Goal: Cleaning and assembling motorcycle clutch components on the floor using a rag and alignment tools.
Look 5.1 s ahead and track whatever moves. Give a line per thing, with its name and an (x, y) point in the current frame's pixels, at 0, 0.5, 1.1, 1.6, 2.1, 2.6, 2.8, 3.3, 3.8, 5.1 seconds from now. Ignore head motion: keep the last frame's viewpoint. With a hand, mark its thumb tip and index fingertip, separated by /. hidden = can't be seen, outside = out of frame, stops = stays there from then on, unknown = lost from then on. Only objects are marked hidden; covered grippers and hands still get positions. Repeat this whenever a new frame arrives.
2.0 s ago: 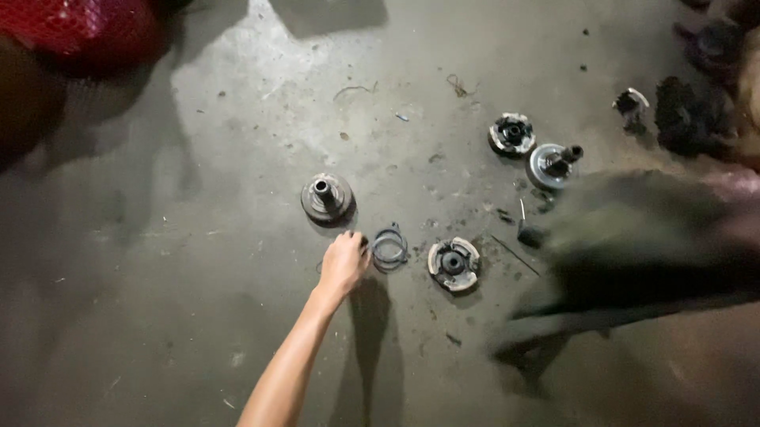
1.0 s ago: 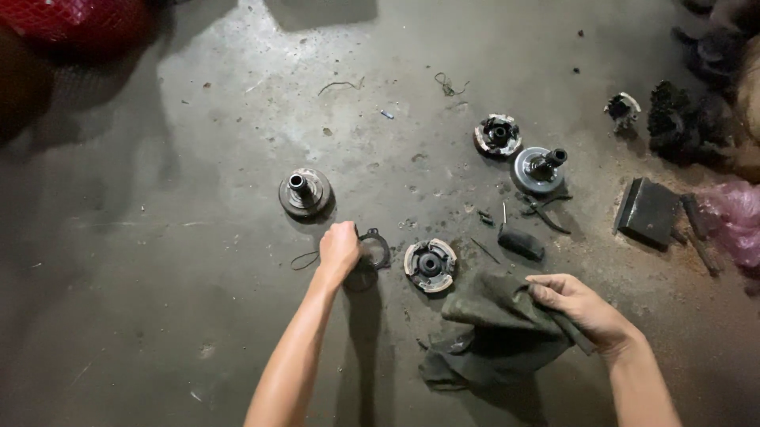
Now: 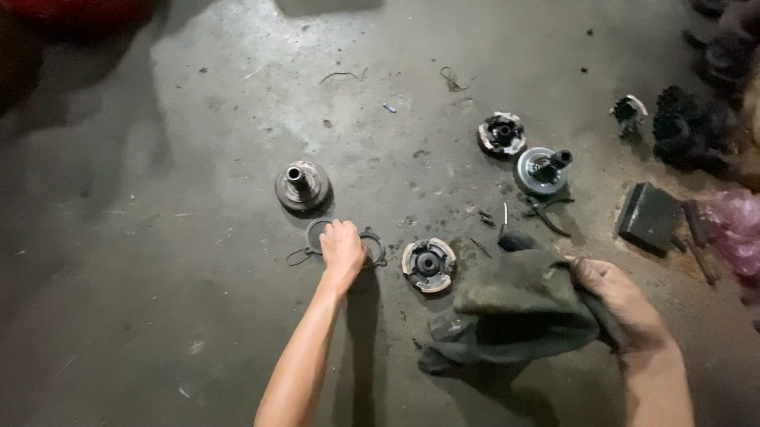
dark green rag: (517, 311) (509, 267) (499, 284) (505, 275) (490, 264) (506, 274) (497, 267) (489, 266) (495, 259) (502, 264)
metal ring with three tabs: (368, 249) (451, 211) (477, 256) (473, 229) (476, 208) (486, 207) (484, 224) (470, 236) (475, 225) (488, 220)
left hand: (356, 241)/(347, 236) (446, 227)/(441, 227) (485, 243)/(474, 249) (462, 241)/(451, 224) (456, 222)/(444, 213) (468, 228)/(460, 219) (486, 240)/(476, 210) (460, 234)/(457, 225) (470, 221)/(460, 209) (484, 222)/(476, 201)
right hand: (584, 266)/(561, 261) (480, 256)/(498, 247) (503, 222)/(486, 231) (503, 233)/(508, 232) (489, 227)/(493, 211) (520, 228)/(518, 226) (506, 220)/(512, 225) (492, 233)/(498, 233) (502, 228)/(503, 232) (501, 218)/(511, 230)

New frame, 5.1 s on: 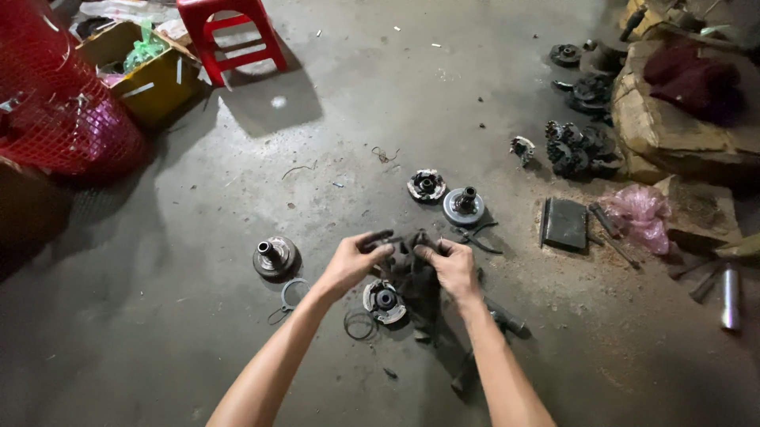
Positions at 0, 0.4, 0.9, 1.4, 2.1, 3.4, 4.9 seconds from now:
dark green rag: (417, 279) (413, 286) (414, 281) (412, 286) (401, 267) (404, 274) (418, 277)
metal ring with three tabs: (394, 247) (399, 267) (393, 251) (397, 258) (385, 233) (383, 254) (405, 249)
left hand: (392, 249)/(390, 238) (384, 266)/(383, 265) (386, 258)/(383, 254) (385, 257)/(383, 253) (368, 234)/(366, 232) (381, 251)/(376, 255) (400, 252)/(396, 254)
right hand: (406, 245)/(417, 253) (413, 261)/(413, 259) (423, 240)/(420, 245) (407, 252)/(409, 251) (423, 243)/(424, 240) (418, 245)/(417, 240) (431, 238)/(435, 258)

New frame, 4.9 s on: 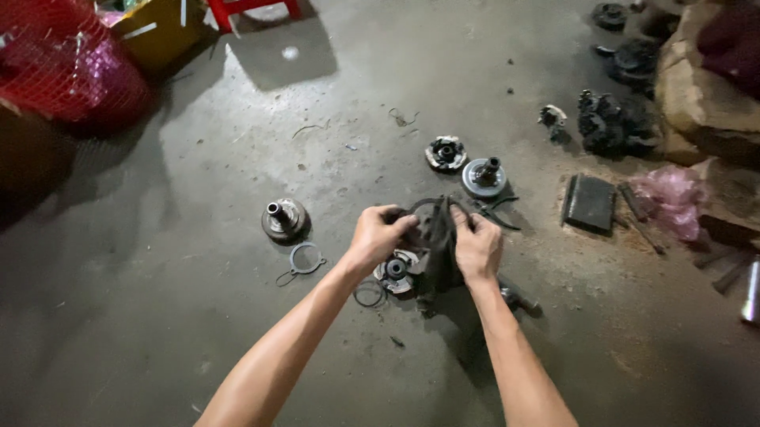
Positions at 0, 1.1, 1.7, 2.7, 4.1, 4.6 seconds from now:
dark green rag: (437, 249) (421, 256) (420, 262) (422, 273) (423, 242) (422, 245)
metal ring with three tabs: (306, 257) (306, 257) (306, 257) (306, 257) (303, 248) (307, 237)
metal ring with three tabs: (425, 218) (333, 238) stops
thin plain metal ring: (368, 292) (359, 281) (398, 239) (413, 249) (328, 230) (328, 230)
left hand: (421, 222)/(416, 223) (362, 280)/(359, 273) (397, 242)/(396, 242) (407, 264)/(408, 263) (298, 251)/(286, 242) (307, 246)/(305, 242)
right hand: (454, 209)/(457, 230) (435, 238)/(432, 237) (422, 245)/(419, 240) (437, 264)/(430, 255) (444, 218)/(451, 221) (430, 225)/(435, 218)

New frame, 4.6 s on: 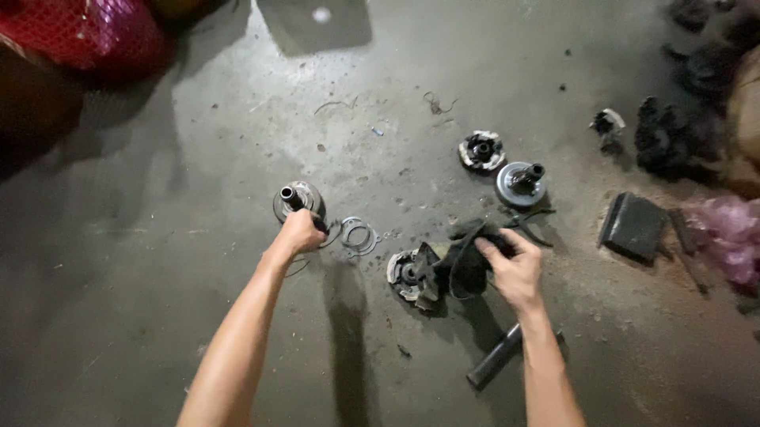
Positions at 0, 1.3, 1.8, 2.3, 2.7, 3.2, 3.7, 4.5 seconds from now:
dark green rag: (461, 263) (435, 285) (447, 275) (456, 276) (455, 280) (440, 266) (454, 265) (455, 267)
metal ring with three tabs: (327, 231) (424, 222) (444, 255) (456, 250) (455, 260) (454, 205) (462, 243) (462, 242)
left hand: (324, 237)/(322, 232) (407, 221)/(406, 214) (433, 256)/(426, 247) (442, 251)/(439, 250) (442, 262)/(437, 257) (439, 207)/(435, 207) (449, 239)/(444, 219) (449, 230)/(441, 226)
right hand: (473, 242)/(480, 235) (446, 258)/(455, 264) (459, 240)/(465, 247) (492, 236)/(488, 249) (462, 242)/(466, 249) (463, 237)/(457, 246) (478, 239)/(485, 246) (480, 236)/(481, 248)

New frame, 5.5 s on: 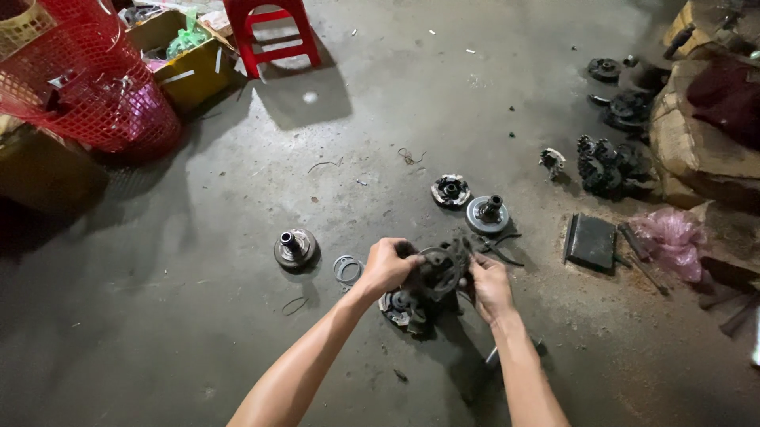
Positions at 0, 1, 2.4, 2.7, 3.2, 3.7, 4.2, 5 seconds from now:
dark green rag: (438, 279) (427, 299) (419, 306) (439, 266) (423, 218) (751, 200) (721, 129) (721, 129)
metal ring with three tabs: (435, 268) (426, 252) (343, 284) stops
left hand: (425, 264)/(420, 261) (413, 250)/(409, 252) (370, 267)/(370, 259) (432, 289)/(430, 269) (432, 220)/(428, 221) (380, 309)/(383, 288) (408, 293)/(396, 282) (417, 259)/(418, 256)
right hand: (466, 251)/(462, 255) (439, 271)/(440, 278) (443, 300)/(444, 287) (457, 270)/(455, 254) (439, 255)/(447, 216) (716, 190)/outside (533, 247)/(533, 240) (421, 267)/(421, 260)

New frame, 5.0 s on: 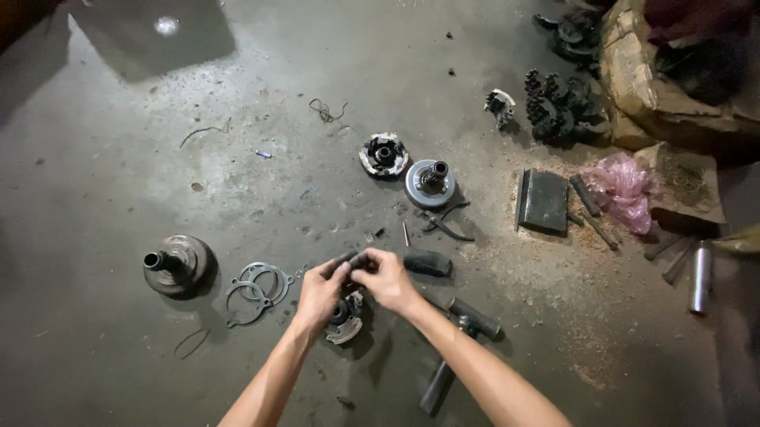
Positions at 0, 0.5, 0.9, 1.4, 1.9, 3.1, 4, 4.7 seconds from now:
dark pliers: (442, 222) (460, 233) (475, 261) (399, 313) (393, 328) (399, 334) (404, 335) (404, 326)
left hand: (344, 269)/(345, 258) (319, 288)/(319, 277) (358, 270)/(353, 259) (351, 307)/(351, 290) (351, 308)/(353, 293) (370, 312)/(366, 295) (382, 321)/(386, 312) (376, 316)/(384, 312)
right hand: (350, 276)/(349, 265) (453, 244)/(457, 227) (455, 257)/(459, 274) (408, 323)/(390, 339) (401, 344)/(398, 351) (398, 347)/(414, 365) (401, 346)/(420, 367) (403, 342)/(411, 358)

